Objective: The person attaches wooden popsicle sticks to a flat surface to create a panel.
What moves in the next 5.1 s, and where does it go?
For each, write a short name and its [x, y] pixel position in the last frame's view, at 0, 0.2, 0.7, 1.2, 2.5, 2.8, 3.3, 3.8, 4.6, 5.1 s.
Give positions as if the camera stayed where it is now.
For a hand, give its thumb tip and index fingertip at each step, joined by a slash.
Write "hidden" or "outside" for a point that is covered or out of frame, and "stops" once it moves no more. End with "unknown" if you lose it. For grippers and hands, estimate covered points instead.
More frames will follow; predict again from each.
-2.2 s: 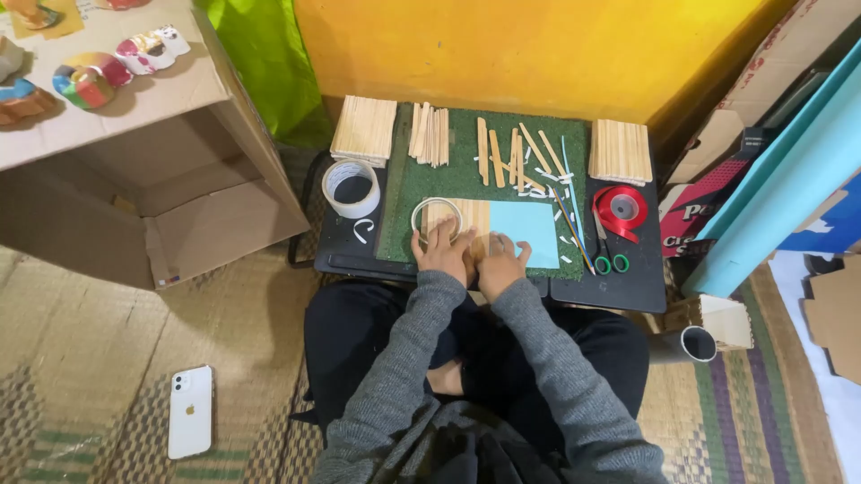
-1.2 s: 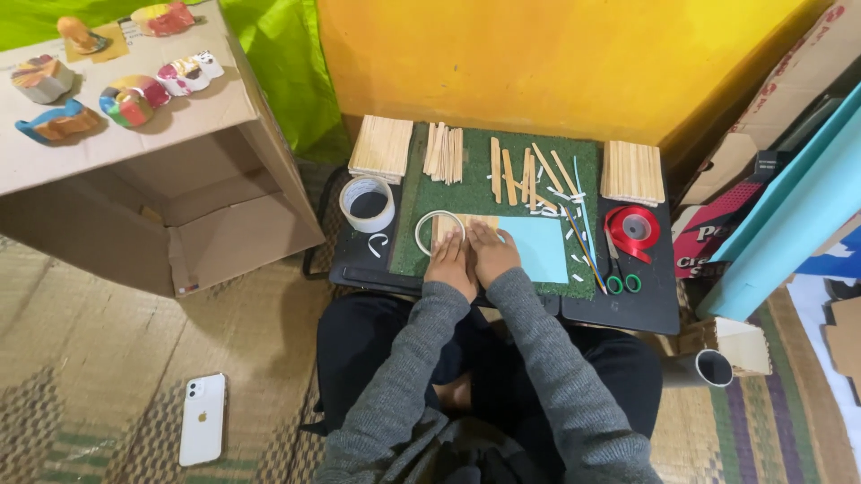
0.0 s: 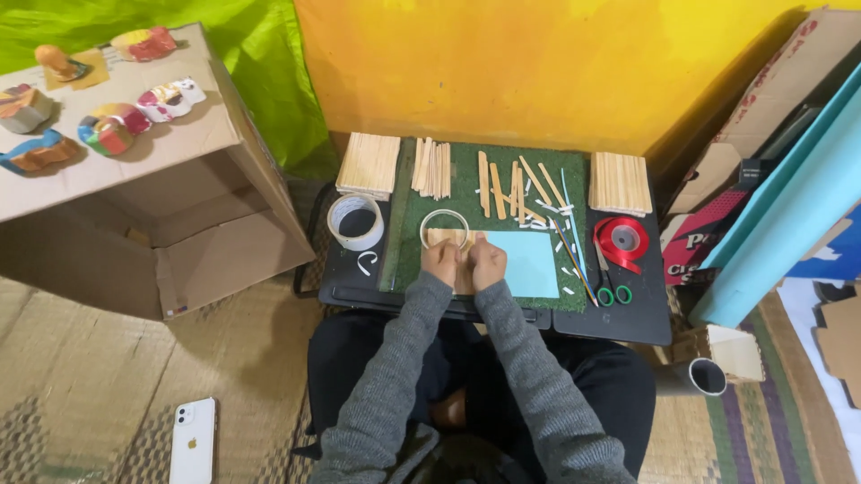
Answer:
wooden popsicle stick: [496, 191] [496, 191] [496, 191] [488, 184] [489, 254] stops
left hand: [451, 244]/[456, 258] [454, 243]/[460, 264] [450, 239]/[454, 258] [448, 240]/[450, 261] [476, 257]/[478, 253] [481, 264]/[484, 253] [485, 267]/[485, 255] [485, 266]/[485, 257] [458, 243]/[463, 236] [460, 247]/[464, 240]
right hand: [483, 232]/[479, 266] [470, 235]/[472, 270] [486, 217]/[483, 229] [490, 207]/[496, 205] [490, 280]/[494, 279] [492, 280]/[494, 278] [500, 279]/[504, 273] [495, 278]/[498, 271] [490, 287]/[495, 275] [491, 291]/[486, 277]

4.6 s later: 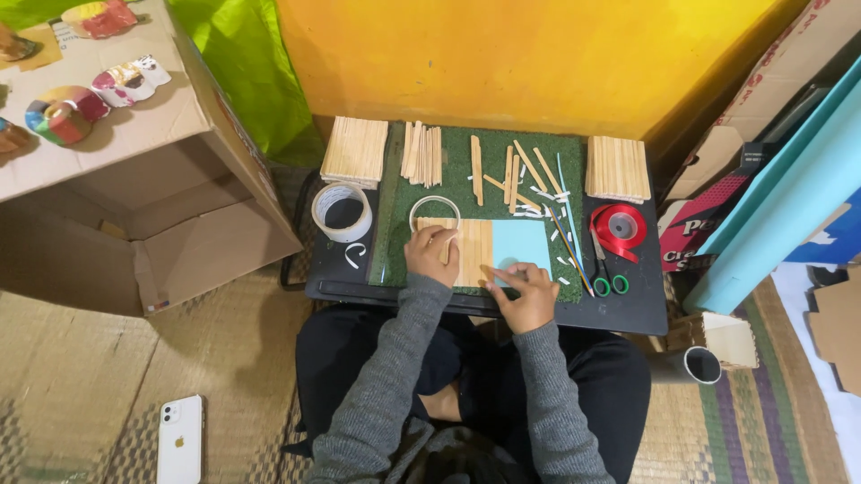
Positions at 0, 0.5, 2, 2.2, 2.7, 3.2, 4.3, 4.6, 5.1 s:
thin white tape roll: [435, 218] [435, 218] [442, 221] [446, 223] [446, 225] [461, 242] [469, 246] stops
left hand: [453, 239]/[459, 231] [455, 242]/[459, 236] [456, 239]/[454, 232] [460, 242]/[455, 229] [468, 252]/[452, 224] [470, 270]/[462, 227] [476, 274]/[480, 266] [479, 274]/[484, 268] [481, 276]/[484, 272]
right hand: [487, 285]/[493, 272] [488, 289]/[483, 273] [485, 284]/[490, 285] [497, 277]/[498, 281] [505, 274]/[511, 274] [481, 270]/[484, 262] [487, 273]/[483, 268] [486, 274]/[486, 272] [488, 275]/[492, 272]

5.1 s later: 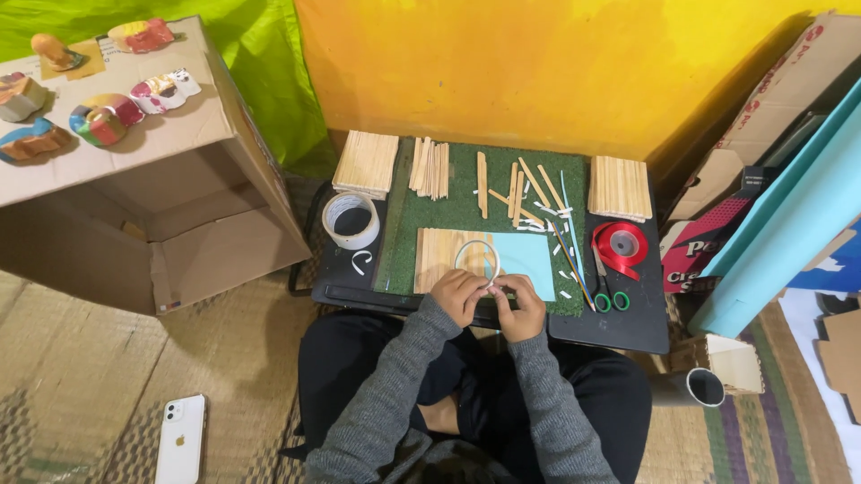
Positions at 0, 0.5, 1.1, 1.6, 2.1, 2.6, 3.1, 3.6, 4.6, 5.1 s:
thin white tape roll: [476, 262] [476, 264] [473, 266] [470, 268] [475, 274] [451, 255] [434, 246] [445, 247] [454, 251] [454, 253]
left hand: [485, 286]/[489, 283] [486, 288]/[488, 284] [484, 285]/[486, 285] [485, 285]/[482, 289] [487, 284]/[486, 295] [453, 264]/[458, 270] [457, 253]/[451, 255] [471, 263]/[467, 260] [466, 273]/[471, 266] [464, 275]/[472, 267]
right hand: [492, 285]/[496, 283] [493, 285]/[495, 282] [493, 286]/[508, 281] [494, 285]/[489, 289] [497, 287]/[492, 297] [521, 286]/[511, 297] [498, 260]/[516, 235] [498, 258]/[513, 244] [494, 254]/[508, 245] [495, 260]/[500, 259]

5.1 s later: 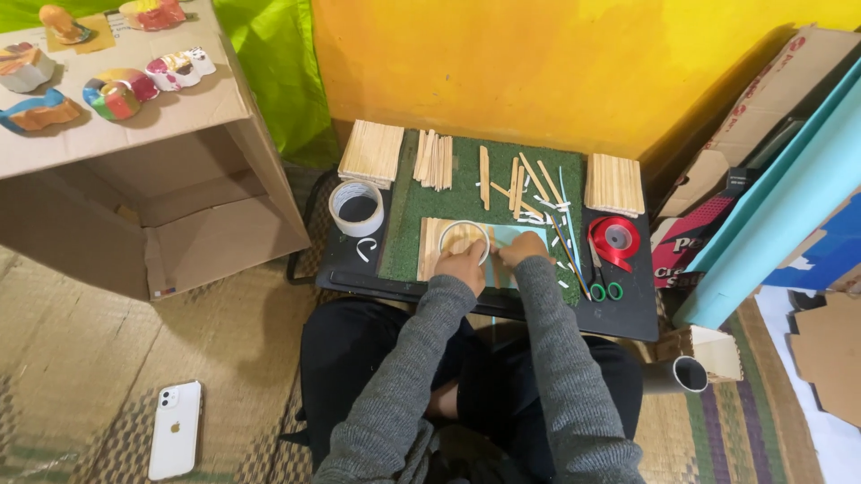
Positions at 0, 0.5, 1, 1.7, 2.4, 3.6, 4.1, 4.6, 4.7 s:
thin white tape roll: [463, 243] [464, 247] [460, 235] [465, 236] [465, 238] [466, 234] [501, 253] [531, 266] [533, 265]
wooden popsicle stick: [496, 258] [499, 262] [504, 254] [501, 258] [497, 263] [516, 273] [516, 277] [522, 284] [523, 284]
left hand: [472, 266]/[480, 258] [476, 265]/[478, 255] [474, 250]/[470, 246] [476, 254]/[472, 252] [477, 254]/[479, 258] [483, 250]/[479, 254] [504, 273]/[501, 260] [523, 282]/[525, 275] [524, 281]/[524, 275]
right hand: [503, 251]/[507, 251] [511, 253]/[508, 256] [502, 249]/[506, 249] [482, 246]/[483, 243] [483, 251]/[481, 241] [541, 287]/[561, 279] [533, 295]/[555, 296] stops

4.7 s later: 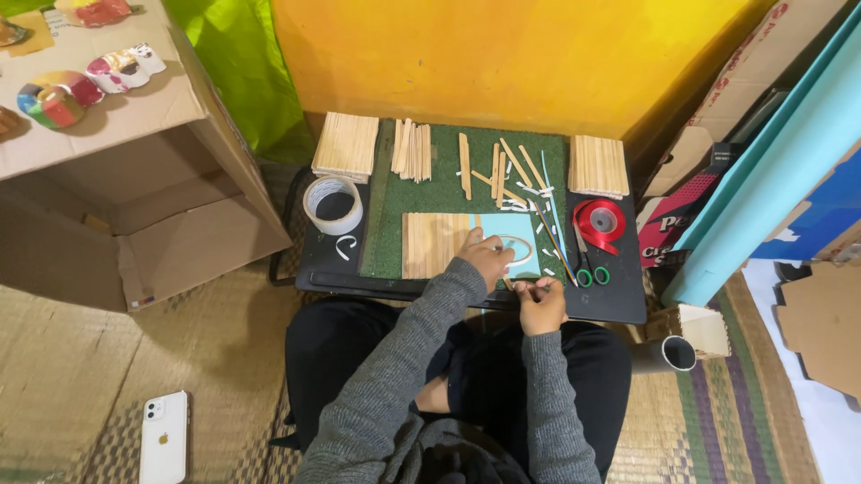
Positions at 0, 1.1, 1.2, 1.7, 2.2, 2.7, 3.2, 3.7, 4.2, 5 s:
thin white tape roll: [510, 251] [426, 224] stops
wooden popsicle stick: [502, 270] [496, 259] [498, 262] [515, 261] [512, 257] [510, 257] [511, 257] [513, 260] [510, 259] [478, 236]
left hand: [503, 267]/[502, 262] [459, 245]/[456, 222] [490, 260]/[499, 245] [497, 252]/[505, 256] [510, 245]/[493, 258] [496, 259]/[501, 262] [499, 249]/[499, 261] [496, 257]/[500, 264] [495, 258]/[498, 261] [453, 226]/[457, 221]
right hand: [520, 284]/[537, 284] [523, 278]/[544, 279] [523, 276]/[543, 278] [525, 263]/[540, 264] [523, 261]/[533, 254] [524, 257]/[531, 250] [526, 256]/[533, 251] [528, 256]/[542, 251] [513, 259]/[524, 257] [498, 256]/[499, 256]

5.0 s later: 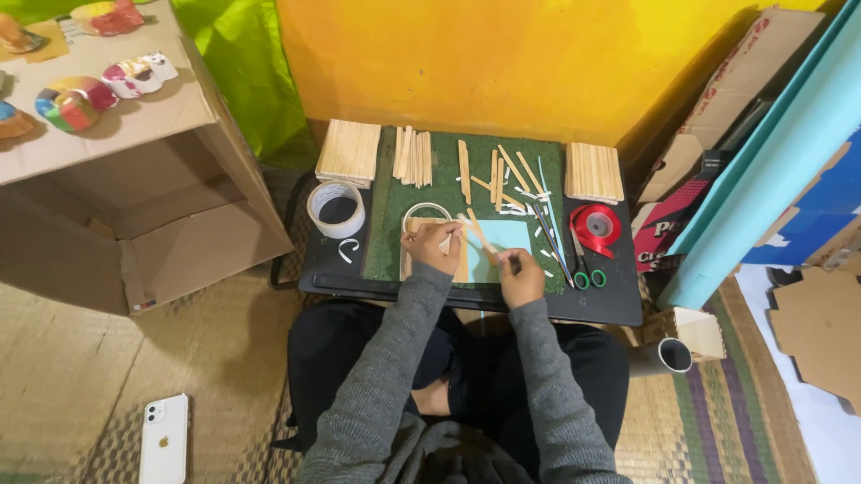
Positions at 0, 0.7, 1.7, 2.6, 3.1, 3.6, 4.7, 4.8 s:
wooden popsicle stick: [482, 241] [503, 231] [477, 237] [478, 244] [481, 246] [471, 234] stops
wooden popsicle stick: [479, 231] [525, 234] stops
left hand: [457, 230]/[461, 225] [465, 238]/[468, 232] [471, 249]/[473, 247] [473, 254]/[473, 250] [474, 257]/[475, 254] [469, 242]/[467, 240] [473, 247]/[472, 248] [472, 247]/[473, 248]
right hand: [501, 260]/[502, 261] [512, 250]/[520, 256] [470, 276]/[476, 269] [471, 278]/[476, 274] [472, 280]/[477, 279] [477, 269]/[476, 264] [480, 272]/[481, 275] [481, 272]/[482, 274]

